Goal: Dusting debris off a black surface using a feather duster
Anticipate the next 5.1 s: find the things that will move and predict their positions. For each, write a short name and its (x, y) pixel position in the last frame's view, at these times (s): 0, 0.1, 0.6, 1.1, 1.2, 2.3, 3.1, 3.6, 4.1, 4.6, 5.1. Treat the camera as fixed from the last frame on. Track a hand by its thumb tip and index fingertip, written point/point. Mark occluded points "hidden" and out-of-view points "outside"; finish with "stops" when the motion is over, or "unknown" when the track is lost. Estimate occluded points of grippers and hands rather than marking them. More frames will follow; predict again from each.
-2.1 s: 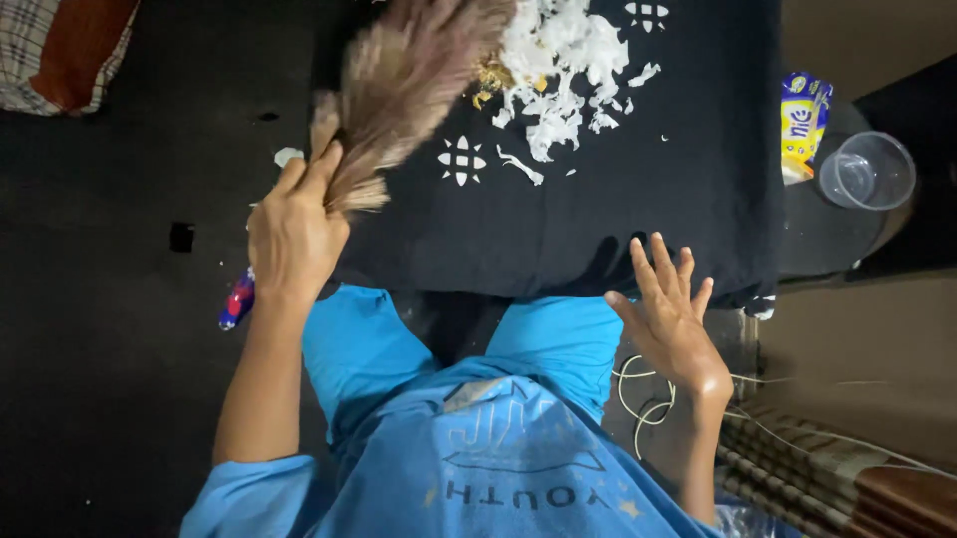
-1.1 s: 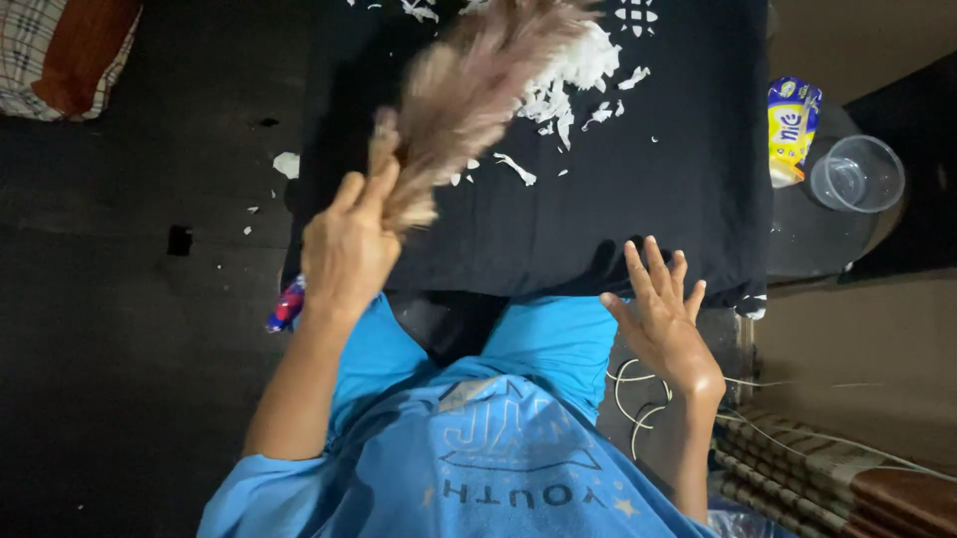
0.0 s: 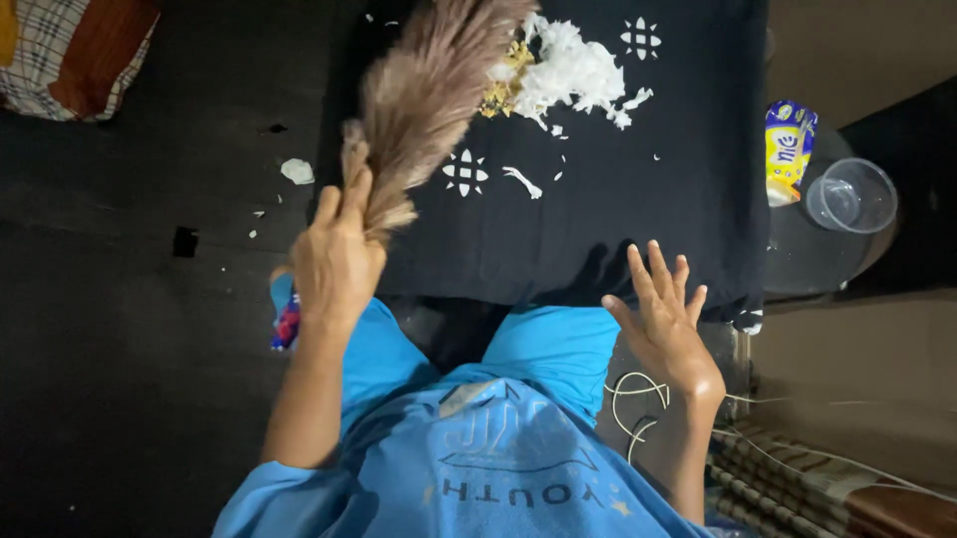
brown feather duster: (399, 134) (445, 149) (389, 112) (363, 97) (373, 100) (449, 100) (493, 136) (468, 133) (481, 149) (507, 154) (428, 152)
pile of white tissue scraps and yellow crumbs: (556, 69) (582, 79) (549, 56) (536, 50) (539, 47) (586, 57) (545, 18) (607, 60) (526, 26) (513, 34) (500, 12)
left hand: (359, 225)/(367, 169) (398, 232)/(407, 179) (362, 196)/(362, 148) (328, 174)/(327, 144) (334, 181)/(338, 146) (379, 182)/(387, 141) (391, 217)/(430, 146) (399, 213)/(413, 170) (409, 210)/(423, 164) (431, 220)/(451, 178) (374, 205)/(355, 198)
right hand: (603, 303)/(631, 247) (602, 295)/(630, 237) (634, 270)/(670, 220) (640, 249)/(676, 193) (636, 245)/(673, 188) (604, 227)/(634, 173) (618, 234)/(641, 177) (624, 236)/(652, 184) (616, 240)/(645, 190) (622, 239)/(656, 171) (618, 239)/(650, 174)

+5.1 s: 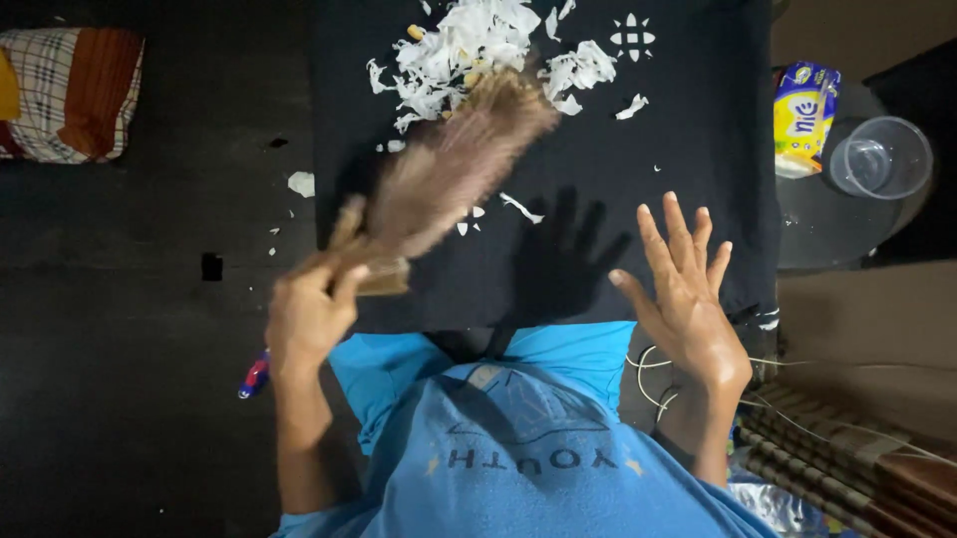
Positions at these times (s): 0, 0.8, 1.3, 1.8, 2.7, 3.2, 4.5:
brown feather duster: (419, 202) (359, 166) (360, 152) (402, 167) (420, 224) (403, 258) (557, 228)
pile of white tissue scraps and yellow crumbs: (471, 52) (492, 72) (497, 80) (509, 76) (512, 81) (498, 90) (516, 79)
left hand: (373, 265)/(355, 258) (335, 246)/(328, 216) (339, 218)/(338, 190) (359, 240)/(359, 204) (346, 284)/(351, 269) (320, 292)/(330, 282) (470, 284)/(486, 257)
right hand: (613, 280)/(641, 212) (609, 286)/(635, 217) (603, 286)/(629, 218) (602, 282)/(629, 215) (614, 283)/(642, 219) (607, 284)/(634, 217) (639, 297)/(673, 232)

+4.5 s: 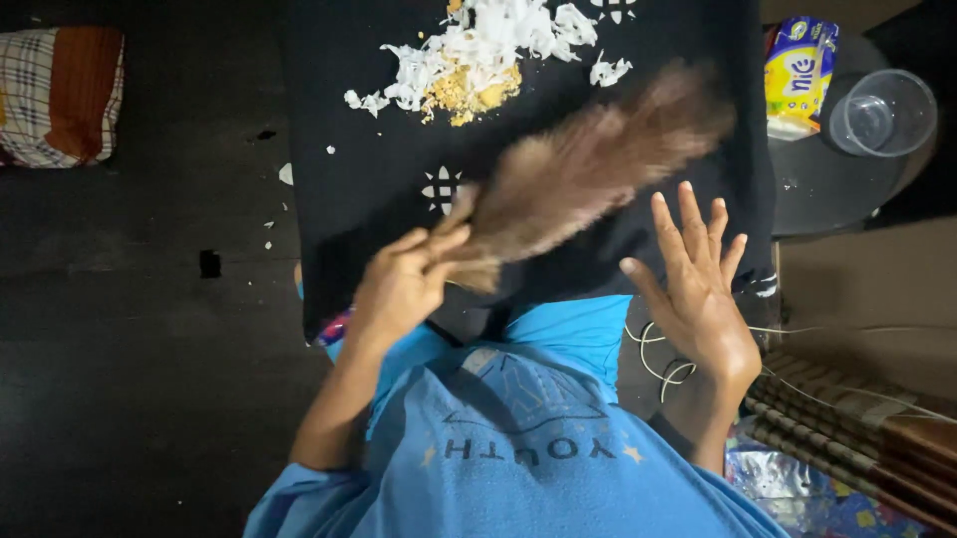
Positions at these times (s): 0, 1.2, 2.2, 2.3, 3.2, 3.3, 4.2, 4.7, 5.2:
brown feather duster: (538, 202) (312, 127) outside outside (278, 23) (306, 66) (344, 41) (386, 13) (271, 51)
pile of white tissue scraps and yellow crumbs: (481, 54) (481, 54) (489, 38) (488, 35) (495, 59) (498, 57) (502, 68) (510, 75) (511, 71)
left hand: (454, 264)/(468, 236) (305, 214)/(292, 173) (212, 36)/outside (234, 14)/outside (202, 92)/(226, 46) (221, 103)/(258, 70) (245, 70)/(290, 46) (296, 40)/(327, 14) (217, 125)/(238, 99)
right hand: (624, 267)/(656, 198) (599, 258)/(623, 190) (614, 248)/(634, 179) (605, 242)/(626, 171) (610, 255)/(631, 189) (617, 264)/(640, 197) (617, 272)/(636, 205) (615, 272)/(635, 204) (605, 268)/(627, 200)

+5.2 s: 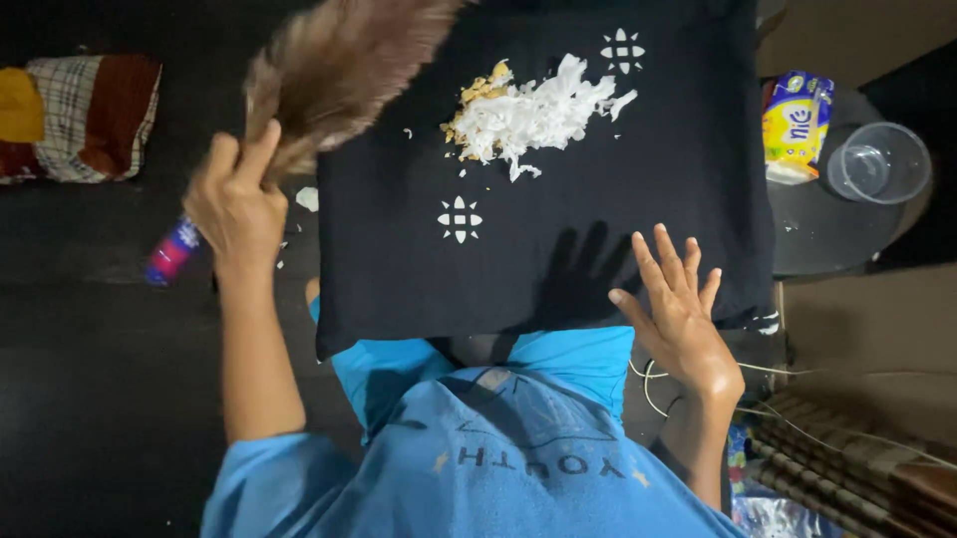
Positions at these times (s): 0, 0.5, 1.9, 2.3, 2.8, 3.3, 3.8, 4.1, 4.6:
brown feather duster: (309, 93) (320, 182) (457, 166) (549, 207) (529, 191) (521, 194) (599, 182) (567, 173) (412, 172)
pile of white tissue scraps and yellow crumbs: (531, 114) (531, 114) (551, 89) (497, 98) (487, 95) (485, 97) (487, 96) (487, 95) (508, 85)
left hand: (255, 156)/(276, 134) (311, 275)/(296, 230) (412, 263)/(418, 227) (503, 297)/(511, 244) (494, 286)/(506, 227) (477, 294)/(493, 247) (546, 273)/(563, 229) (536, 248)/(543, 234) (407, 254)/(406, 238)
right hand: (612, 300)/(634, 236) (594, 294)/(611, 230) (613, 303)/(634, 240) (612, 306)/(636, 242) (631, 312)/(658, 250) (626, 311)/(651, 246) (630, 311)/(655, 248) (629, 310)/(655, 248) (614, 301)/(634, 238)

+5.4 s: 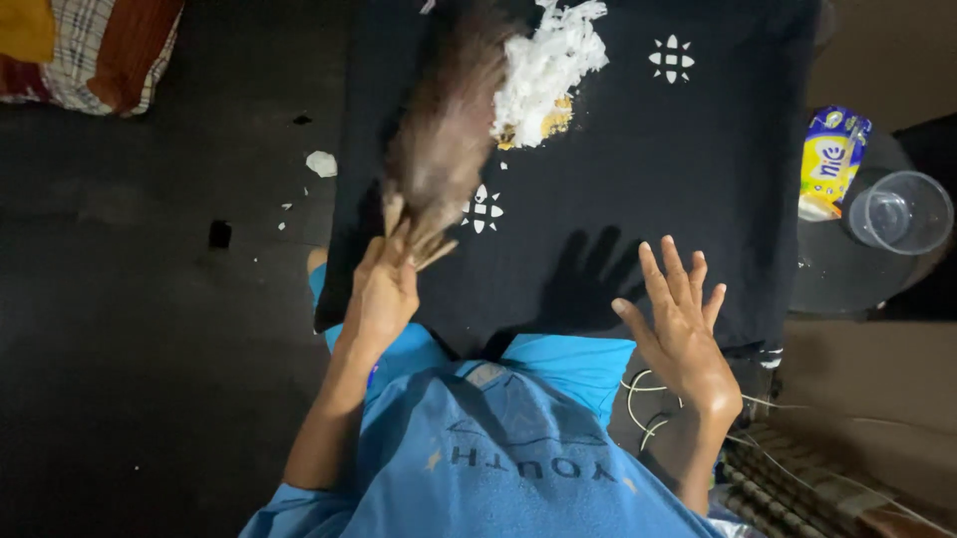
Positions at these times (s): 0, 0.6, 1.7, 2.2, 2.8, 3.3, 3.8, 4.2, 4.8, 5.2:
brown feather duster: (437, 167) (390, 159) (398, 24) (454, 16) (437, 48) (427, 94) (460, 164) (389, 120) (373, 133) (359, 136)
pile of white tissue scraps and yellow crumbs: (541, 75) (535, 81) (535, 81) (536, 93) (548, 115) (562, 129) (578, 141) (545, 107) (551, 114) (554, 116)
left hand: (407, 256)/(402, 224) (365, 231)/(353, 225) (312, 79)/(341, 29) (377, 24)/(394, 5) (341, 50)/(373, 29) (333, 140)/(360, 119) (355, 214)/(384, 194) (332, 209)/(347, 169) (319, 215)/(331, 175) (318, 206)/(324, 167)
right hand: (614, 310)/(644, 247) (602, 309)/(631, 247) (626, 301)/(649, 240) (639, 300)/(664, 242) (634, 310)/(661, 251) (626, 318)/(658, 259) (617, 325)/(647, 264) (618, 325)/(648, 266) (616, 324)/(643, 264) (610, 322)/(635, 259)

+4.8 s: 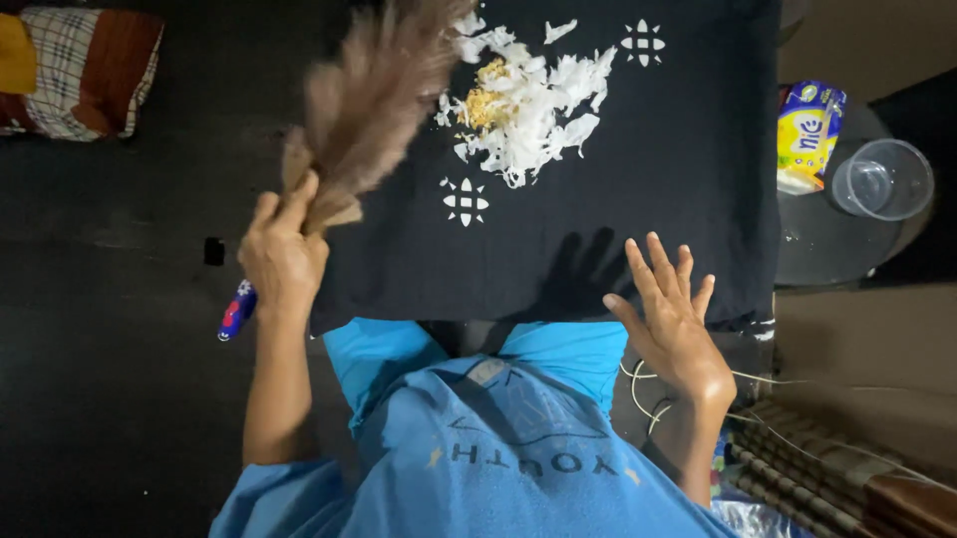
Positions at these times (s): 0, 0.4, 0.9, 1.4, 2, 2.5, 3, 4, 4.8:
brown feather duster: (354, 134) (341, 138) (375, 100) (346, 85) (368, 90) (385, 140) (417, 185) (437, 200) (460, 185)
pile of white tissue scraps and yellow crumbs: (526, 102) (529, 104) (530, 102) (530, 102) (530, 102) (533, 102) (504, 76) (490, 83) (497, 80)
left hand: (308, 219)/(316, 178) (306, 210)/(309, 171) (317, 163)/(327, 126) (283, 138)/(303, 111) (309, 146)/(322, 117) (319, 223)/(338, 189) (329, 267)/(356, 234) (343, 265)/(376, 235) (373, 246)/(406, 218)
right hand: (606, 304)/(629, 243) (600, 302)/(620, 239) (601, 302)/(623, 242) (597, 304)/(619, 241) (598, 300)/(618, 241) (598, 300)/(618, 239) (603, 303)/(626, 239) (618, 298)/(644, 235) (624, 300)/(652, 238)

